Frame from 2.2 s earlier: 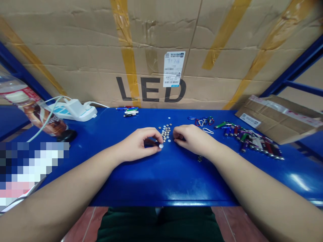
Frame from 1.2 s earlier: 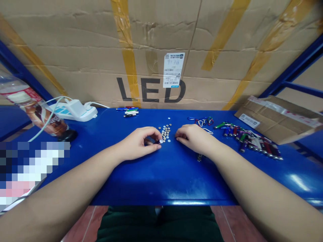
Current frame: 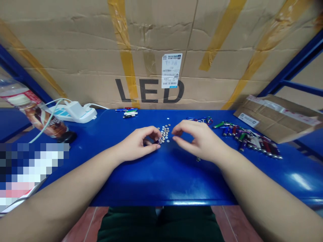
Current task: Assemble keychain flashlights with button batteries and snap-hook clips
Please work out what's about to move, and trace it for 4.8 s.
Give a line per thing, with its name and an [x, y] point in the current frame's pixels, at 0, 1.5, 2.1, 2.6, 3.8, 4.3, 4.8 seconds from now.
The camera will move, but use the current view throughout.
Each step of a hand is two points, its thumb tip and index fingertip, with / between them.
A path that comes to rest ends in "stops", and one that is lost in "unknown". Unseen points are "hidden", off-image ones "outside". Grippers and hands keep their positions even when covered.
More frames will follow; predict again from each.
purple mini flashlight: [153, 141] [151, 138] [155, 139] [159, 138] [162, 144] [161, 142] [161, 141]
silver flashlight end cap: hidden [193, 138] [169, 136] [167, 136] [166, 144] [167, 142] [166, 141]
left hand: [161, 146]/[161, 139] [159, 141]/[161, 138] [162, 141]/[163, 143] [161, 138]/[164, 141] [165, 141]/[161, 151] [165, 144]/[165, 145] [165, 142]/[165, 143]
right hand: [176, 138]/[173, 137] [195, 142]/[192, 139] [171, 138]/[164, 136] [168, 139]/[169, 140] [168, 146]/[169, 150] [165, 140]/[171, 148] [165, 137]/[169, 147]

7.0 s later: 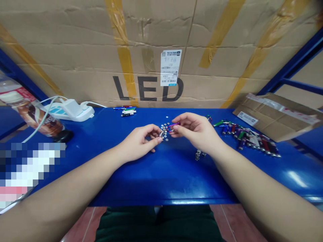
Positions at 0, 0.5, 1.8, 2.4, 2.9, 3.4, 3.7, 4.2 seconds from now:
purple mini flashlight: [158, 136] [159, 136] [160, 140] [216, 114] hidden hidden hidden hidden
silver flashlight end cap: [161, 134] [163, 134] [164, 138] [219, 111] hidden hidden hidden hidden
purple snap-hook clip: [174, 126] [164, 126] [172, 134] [227, 101] hidden hidden hidden hidden
left hand: [164, 140]/[162, 136] [166, 140]/[162, 137] [162, 142]/[166, 139] [159, 143]/[162, 138] [159, 144]/[162, 139] [158, 144]/[162, 139] [158, 143]/[161, 139] [133, 123]/[134, 113]
right hand: [172, 127]/[174, 123] [165, 132]/[169, 130] [168, 138]/[169, 137] [223, 102]/[229, 101] [217, 113]/[220, 111] [216, 123]/[217, 121] [215, 120]/[217, 119] [214, 117]/[216, 116]

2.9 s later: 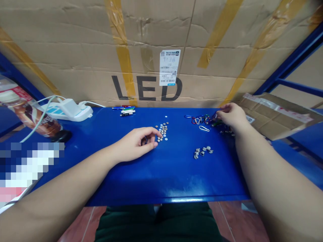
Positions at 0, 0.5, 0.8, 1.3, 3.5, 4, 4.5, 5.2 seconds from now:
black mini flashlight: [126, 114] [126, 114] [126, 114] hidden [138, 127] [145, 139] [146, 139] [144, 136]
left hand: [158, 143]/[162, 139] [158, 143]/[161, 138] [158, 142]/[161, 138] [132, 123]/[133, 113] [141, 128]/[143, 126] [152, 142]/[155, 140] [154, 142]/[154, 142] [158, 137]/[158, 137]
right hand: [215, 112]/[218, 111] [214, 122]/[215, 120] [213, 120]/[215, 119] [213, 116]/[214, 116] unknown

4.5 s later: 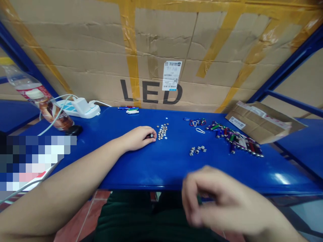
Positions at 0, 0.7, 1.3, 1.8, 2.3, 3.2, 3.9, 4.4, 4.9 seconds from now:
black mini flashlight: [149, 136] [149, 133] [155, 132] [155, 132] [153, 129] [152, 131] stops
button battery: hidden hidden hidden hidden hidden [165, 145] [160, 133] [159, 133] hidden
left hand: [156, 139]/[155, 140] [160, 135]/[160, 135] [159, 136]/[159, 133] [158, 135]/[159, 133] [156, 133]/[157, 130] [156, 135]/[157, 132] [157, 137]/[158, 133] [157, 137]/[159, 134] [157, 137]/[157, 129]
right hand: [186, 204]/[185, 201] [159, 135]/[162, 133] [162, 134]/[163, 136] [163, 134]/[163, 134] [166, 138]/[164, 137] [168, 145]/[165, 147] [162, 135]/[161, 136] [162, 137]/[160, 137] [167, 138]/[165, 138]

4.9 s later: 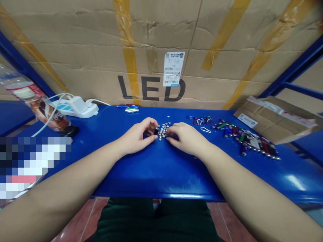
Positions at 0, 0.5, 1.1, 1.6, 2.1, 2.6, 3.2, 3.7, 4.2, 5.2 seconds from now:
black mini flashlight: [153, 132] [152, 132] [152, 133] [152, 132] [153, 136] [153, 136] [153, 135] [153, 134] [152, 137] [153, 139]
left hand: [157, 137]/[158, 129] [157, 137]/[155, 131] [157, 138]/[154, 131] [157, 141]/[157, 133] [158, 144]/[159, 136] [158, 144]/[160, 137] [157, 143]/[159, 136] [156, 141]/[158, 133] [156, 144]/[158, 139] [158, 145]/[161, 140]
right hand: [168, 138]/[166, 138] [170, 142]/[167, 142] [180, 202]/[174, 192] [184, 182]/[180, 184] [163, 140]/[160, 142] [165, 143]/[160, 141] [165, 143]/[160, 139] [165, 142]/[161, 141] [168, 146]/[168, 149] [165, 144]/[167, 146]

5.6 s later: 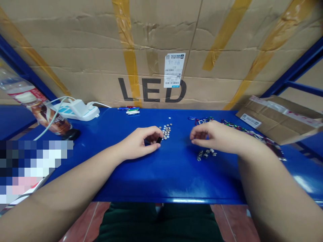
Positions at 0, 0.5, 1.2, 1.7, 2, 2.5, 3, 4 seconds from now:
black mini flashlight: [155, 140] [157, 137] [161, 138] stops
silver flashlight end cap: hidden [191, 143] [169, 138] [168, 140] [168, 139] stops
left hand: [160, 146]/[163, 139] [160, 144]/[164, 135] [164, 141]/[167, 139] [164, 140]/[167, 140] [164, 142]/[170, 140] [165, 141]/[170, 139] [164, 141]/[169, 139] [163, 139]/[166, 139]
right hand: [192, 143]/[191, 143] [192, 144]/[192, 145] [170, 141]/[171, 140] [168, 141]/[170, 146] [166, 139]/[171, 146] [166, 136]/[171, 148] [165, 136]/[172, 147] [181, 123]/[182, 131]

